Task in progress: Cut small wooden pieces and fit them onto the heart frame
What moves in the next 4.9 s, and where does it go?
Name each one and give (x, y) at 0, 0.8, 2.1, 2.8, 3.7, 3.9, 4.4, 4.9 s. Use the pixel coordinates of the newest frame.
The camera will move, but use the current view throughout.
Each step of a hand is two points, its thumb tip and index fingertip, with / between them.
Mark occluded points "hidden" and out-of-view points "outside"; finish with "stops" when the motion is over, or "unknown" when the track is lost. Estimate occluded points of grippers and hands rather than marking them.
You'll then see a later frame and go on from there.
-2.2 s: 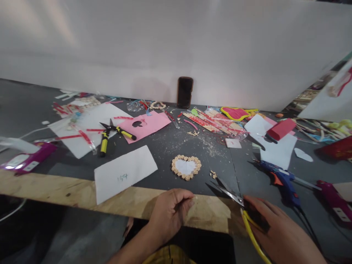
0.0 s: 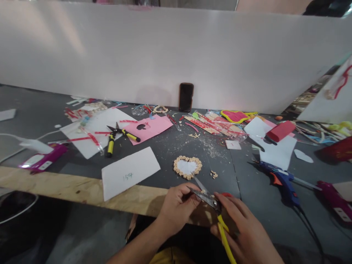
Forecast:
scissors with red and yellow handles: (216, 205) (221, 201) (225, 202) (227, 198) (226, 193) (238, 184) (228, 193) (229, 197)
small thin wooden stick: (198, 193) (198, 186) hidden hidden hidden (204, 170) hidden hidden
left hand: (201, 194)/(202, 199) (202, 190)/(207, 200) (211, 199)/(214, 203) (216, 191)/(218, 198) (220, 178)/(215, 188) (211, 172)/(209, 180) (219, 182)/(215, 189) (219, 190)/(218, 196)
right hand: (216, 220)/(213, 193) (218, 213)/(217, 190) (212, 223)/(219, 192) (221, 208)/(222, 189) (222, 199)/(222, 199) (230, 196)/(230, 182) (221, 214)/(224, 185) (217, 220)/(223, 185)

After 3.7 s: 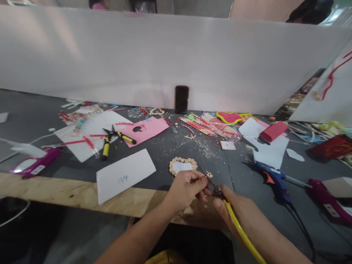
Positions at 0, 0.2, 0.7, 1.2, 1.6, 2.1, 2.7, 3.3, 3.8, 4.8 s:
scissors with red and yellow handles: (219, 192) (231, 183) (221, 193) (222, 196) (221, 194) (221, 189) (227, 173) (222, 175) (218, 175) (224, 157)
small thin wooden stick: hidden (198, 170) hidden hidden hidden hidden hidden (160, 149) stops
left hand: (212, 177)/(209, 187) (204, 172)/(203, 180) (212, 181)/(209, 188) (212, 189)/(212, 196) (214, 189)/(214, 194) (217, 179)/(214, 188) (164, 149)/(168, 149) (207, 164)/(209, 167) (201, 162)/(200, 164) (207, 178)/(211, 181)
right hand: (216, 198)/(216, 199) (223, 195)/(224, 182) (215, 213)/(218, 185) (211, 220)/(217, 184) (220, 201)/(217, 188) (218, 196)/(221, 201) (225, 178)/(227, 166) (228, 184)/(223, 166) (226, 184)/(220, 165) (295, 201)/(292, 193)

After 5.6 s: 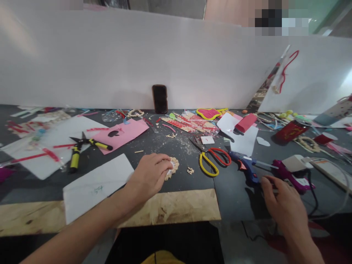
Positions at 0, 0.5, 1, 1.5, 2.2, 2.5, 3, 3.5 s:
scissors with red and yellow handles: (204, 151) (204, 151) (204, 151) (204, 151) (202, 149) (201, 152) (212, 137) (239, 140)
blue hot glue gun: (245, 164) (250, 160) (247, 161) (232, 165) (236, 167) stops
small thin wooden stick: (139, 152) (139, 152) (139, 152) (138, 150) (158, 173) (168, 185) (172, 193) hidden
left hand: (167, 168)/(172, 170) (158, 178)/(164, 179) (151, 176)/(158, 175) (134, 150)/(137, 149) (155, 175)/(162, 175) (162, 185)/(168, 186) (167, 194)/(172, 197) (163, 190)/(168, 193)
right hand: (259, 178)/(261, 176) (251, 169)/(259, 167) (246, 173)/(254, 167) (241, 176)/(243, 169) (204, 161)/(205, 158) (206, 160)/(203, 160) (215, 148)/(217, 144) (244, 158)/(231, 154)

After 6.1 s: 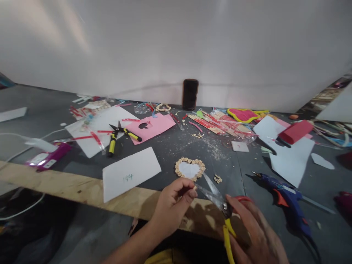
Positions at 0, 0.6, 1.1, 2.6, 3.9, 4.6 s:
scissors with red and yellow handles: (226, 210) (223, 210) (223, 209) (225, 206) (229, 205) (232, 220)
small thin wooden stick: (195, 188) (206, 192) hidden hidden hidden hidden
left hand: (194, 190)/(194, 192) (205, 194)/(206, 198) (208, 195)/(207, 202) (205, 194)/(210, 197) (212, 197)/(218, 203) (212, 225)/(224, 231)
right hand: (228, 227)/(226, 198) (216, 240)/(222, 201) (216, 240)/(219, 197) (220, 224)/(224, 196) (238, 218)/(229, 207) (230, 232)/(230, 220)

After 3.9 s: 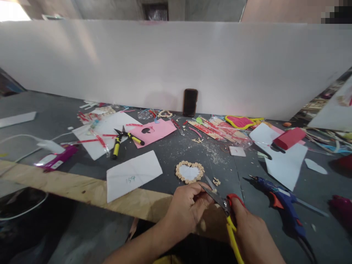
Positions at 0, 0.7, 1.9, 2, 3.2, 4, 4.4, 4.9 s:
scissors with red and yellow handles: (226, 206) (230, 220) (230, 216) (230, 214) (229, 212) (227, 215) (228, 213) (230, 211)
left hand: (210, 195)/(215, 201) (210, 222)/(221, 226) (209, 215)/(218, 220) (213, 209)/(219, 215) (209, 205)/(217, 212) (206, 210)/(216, 217) (213, 197)/(217, 214) (217, 195)/(218, 210)
right hand: (235, 218)/(226, 207) (227, 232)/(228, 220) (232, 224)/(230, 215) (238, 223)/(230, 213) (238, 220)/(230, 211) (232, 224)/(227, 216) (238, 228)/(227, 212) (232, 219)/(224, 212)

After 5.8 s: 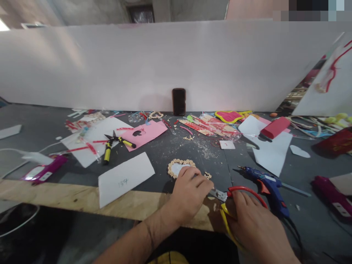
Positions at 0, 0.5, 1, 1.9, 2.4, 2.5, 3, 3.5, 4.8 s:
scissors with red and yellow handles: (224, 197) (230, 192) (242, 195) (215, 202) (213, 202) (213, 202) (216, 200) stops
small thin wooden stick: hidden hidden (197, 178) (190, 185) (193, 184) (194, 184) (197, 182) hidden hidden
left hand: (210, 186)/(212, 187) (205, 171)/(207, 174) (194, 176)/(196, 178) (190, 187)/(193, 186) (193, 191)/(195, 192) (194, 191)/(196, 190) (198, 185)/(199, 183) (196, 190)/(200, 194) (191, 194)/(201, 196)
right hand: (233, 208)/(231, 200) (236, 204)/(238, 198) (233, 212)/(240, 198) (213, 228)/(221, 213) (206, 223)/(215, 209) (209, 215)/(214, 205) (209, 210)/(208, 208) (211, 228)/(217, 203) (217, 209)/(216, 198)

